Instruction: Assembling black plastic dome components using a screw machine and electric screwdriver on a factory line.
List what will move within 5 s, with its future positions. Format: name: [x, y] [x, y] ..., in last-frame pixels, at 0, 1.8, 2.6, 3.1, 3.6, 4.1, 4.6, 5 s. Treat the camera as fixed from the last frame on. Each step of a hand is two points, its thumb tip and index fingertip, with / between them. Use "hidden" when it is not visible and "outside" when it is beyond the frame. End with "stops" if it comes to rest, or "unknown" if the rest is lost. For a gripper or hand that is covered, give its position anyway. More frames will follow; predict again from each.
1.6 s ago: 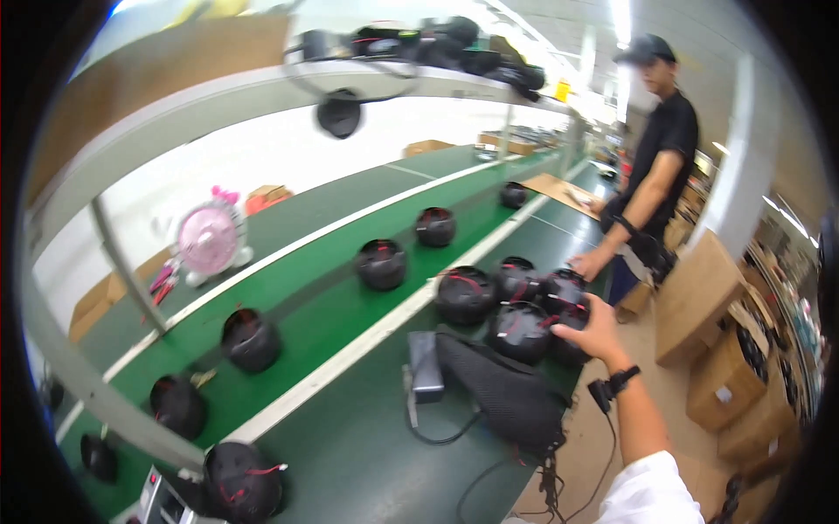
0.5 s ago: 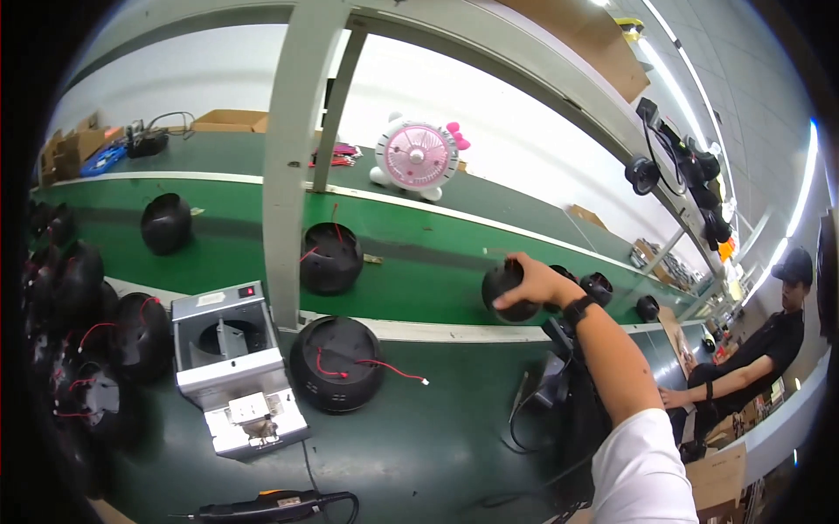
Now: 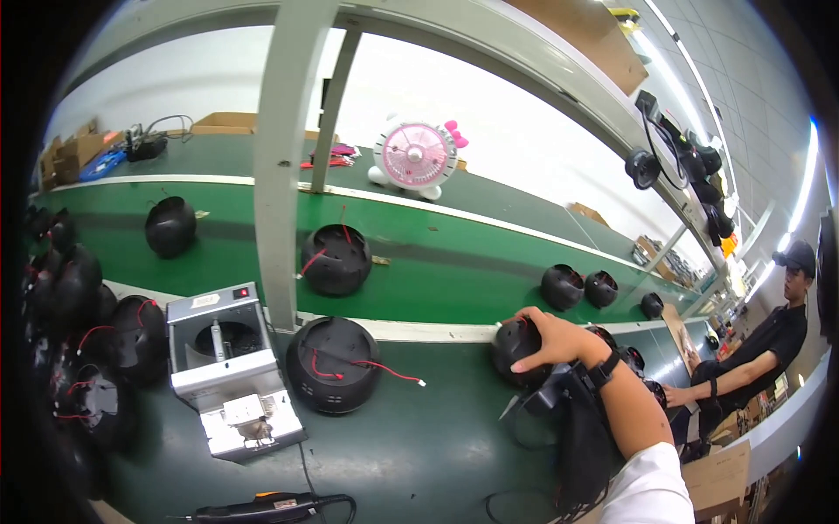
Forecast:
black and yellow electric screwdriver: [260, 508] [106, 384] [143, 464] [209, 484] [241, 500] [267, 511] stops
silver automatic screw feeder: [229, 369] [229, 369] [229, 369] [229, 369] [229, 369] [216, 354] [212, 335] [218, 330]
black plastic dome with red wires: [337, 259] [397, 490] [396, 487] [401, 482] [412, 457] [406, 457] [408, 470] [402, 473]
left hand: outside [82, 430]/[140, 357] outside/[198, 416] outside/[211, 462] [230, 429]/[187, 374] [217, 390]/[171, 377] [204, 295]/[189, 300] [205, 290]/[192, 298]
right hand: [517, 370]/[521, 317] [412, 517]/[389, 438] [441, 518]/[388, 424] [445, 516]/[390, 424] [471, 503]/[412, 421] [473, 496]/[413, 414] [460, 487]/[408, 406] [460, 490]/[404, 408]

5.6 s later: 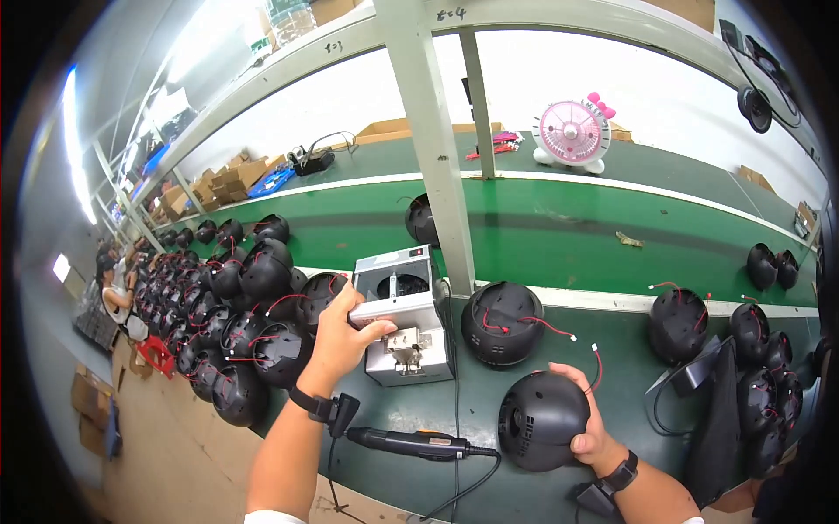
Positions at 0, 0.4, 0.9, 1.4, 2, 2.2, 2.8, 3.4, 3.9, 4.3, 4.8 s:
black and yellow electric screwdriver: [409, 444] [409, 444] [313, 421] [267, 341] [235, 368] [367, 375] [379, 410] [378, 405] [296, 348] [412, 373] [319, 369]
left hand: [394, 324]/[364, 316] [367, 347]/[342, 311] [336, 427]/[311, 394] [227, 334]/[251, 309] [160, 417]/[183, 328] [300, 407]/[373, 353] [324, 427]/[376, 387] [323, 422]/[374, 386] [235, 431]/[252, 333] [369, 400]/[421, 350] [239, 455]/[265, 367]
right hand: [573, 444]/[554, 364] [554, 463]/[553, 367] [552, 464]/[557, 366] [541, 475]/[557, 370] [546, 466]/[554, 365] [550, 466]/[559, 365] [541, 468]/[554, 369] [539, 468]/[551, 369] [545, 465]/[554, 368] [550, 461]/[559, 366] [536, 445]/[564, 362]

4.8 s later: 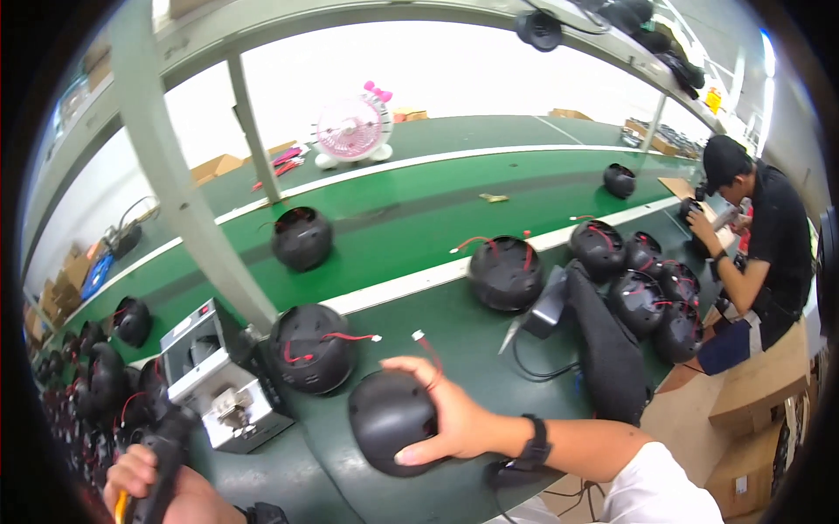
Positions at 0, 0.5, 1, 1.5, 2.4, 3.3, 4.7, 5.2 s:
black and yellow electric screwdriver: [155, 472] [141, 491] [138, 493] [137, 489] hidden hidden outside [269, 523]
black plastic dome with red wires: [396, 422] [430, 305] [422, 299] [426, 292] stops
black plastic dome with red wires: [302, 238] [302, 238] [302, 238] [325, 236] [717, 212] outside [194, 523] [194, 523]
right hand: [399, 460]/[384, 366] [435, 340]/[410, 267] [405, 320]/[394, 246] [325, 261]/[305, 215] [707, 252]/[708, 169] outside [270, 457]/[270, 438] [205, 394]/[179, 326]

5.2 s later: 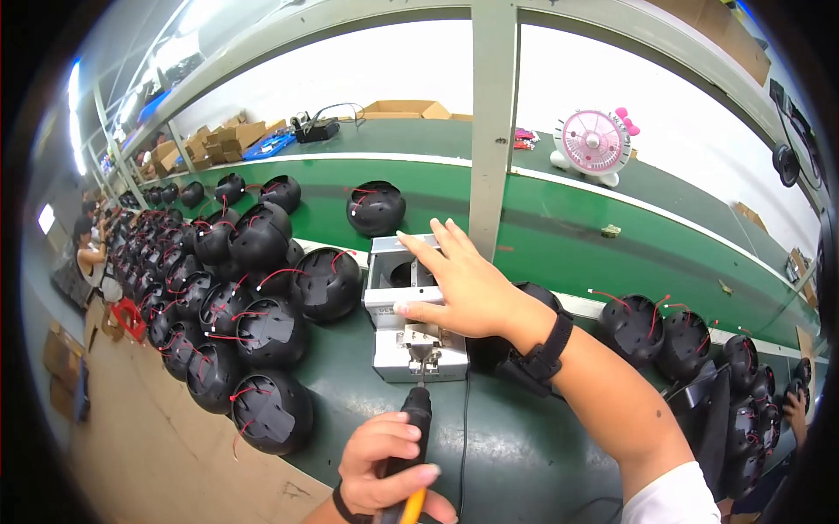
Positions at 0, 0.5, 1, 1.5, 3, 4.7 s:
black and yellow electric screwdriver: [408, 465] [425, 465] [423, 467] [426, 464] outside [270, 426]
left hand: [455, 521]/[428, 474] [453, 488]/[454, 477] [448, 482]/[449, 473] [443, 485]/[448, 473] outside/[332, 505] [228, 402]/[262, 394]

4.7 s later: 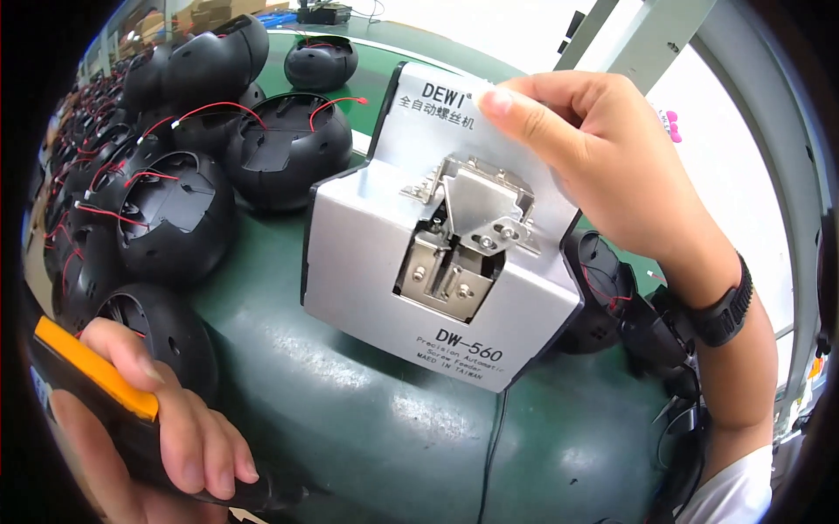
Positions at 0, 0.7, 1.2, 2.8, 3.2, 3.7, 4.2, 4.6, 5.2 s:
black and yellow electric screwdriver: [138, 432] [106, 448] [92, 450] [175, 522] outside [438, 478] [458, 483] [449, 486] outside
silver automatic screw feeder: [446, 229] [439, 227] [448, 236] [445, 252] [448, 242] stops
black plastic dome with red wires: [533, 34] [533, 34] [533, 34] [533, 34] [533, 34] [567, 189] [645, 192] [728, 448] [637, 441]
right hand: [487, 106]/[496, 125] [489, 111]/[508, 136] [496, 136]/[508, 150] [517, 286]/[496, 135] [698, 266]/[682, 163] [559, 162]/[583, 158] [626, 204]/[636, 156] [666, 500]/[698, 379] [606, 496]/[642, 379]

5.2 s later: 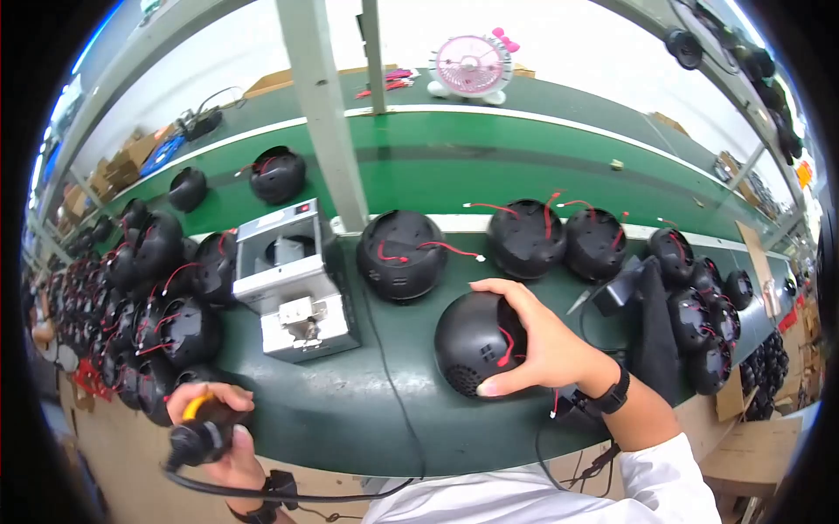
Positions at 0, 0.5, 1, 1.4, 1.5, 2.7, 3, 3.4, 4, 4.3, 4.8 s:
black and yellow electric screwdriver: [210, 426] [190, 279] [226, 312] [226, 404] [230, 394] [369, 344] [363, 306] [371, 278] [246, 254] [178, 326] [211, 346]
black plastic dome with red wires: [481, 343] [461, 337] [447, 374] [444, 399] [444, 396] [425, 396] [419, 391] [420, 386] [428, 356] [444, 347] [470, 336]
left hand: [247, 429]/[195, 378] [124, 316]/[217, 254] [136, 324]/[237, 282] [95, 431]/[180, 363] [96, 430]/[193, 364] [340, 439]/[388, 310] [318, 384]/[371, 274] [311, 327]/[387, 259] [148, 222]/[240, 185] [78, 327]/[168, 249] [140, 373]/[223, 307]
right hand: [484, 394]/[475, 293] [459, 393]/[491, 296] [461, 444]/[466, 355] [450, 466]/[456, 354] [448, 464]/[461, 360] [442, 446]/[427, 381] [439, 444]/[438, 358] [450, 447]/[441, 345] [438, 383]/[436, 301] [474, 307]/[431, 310] [489, 418]/[501, 257]

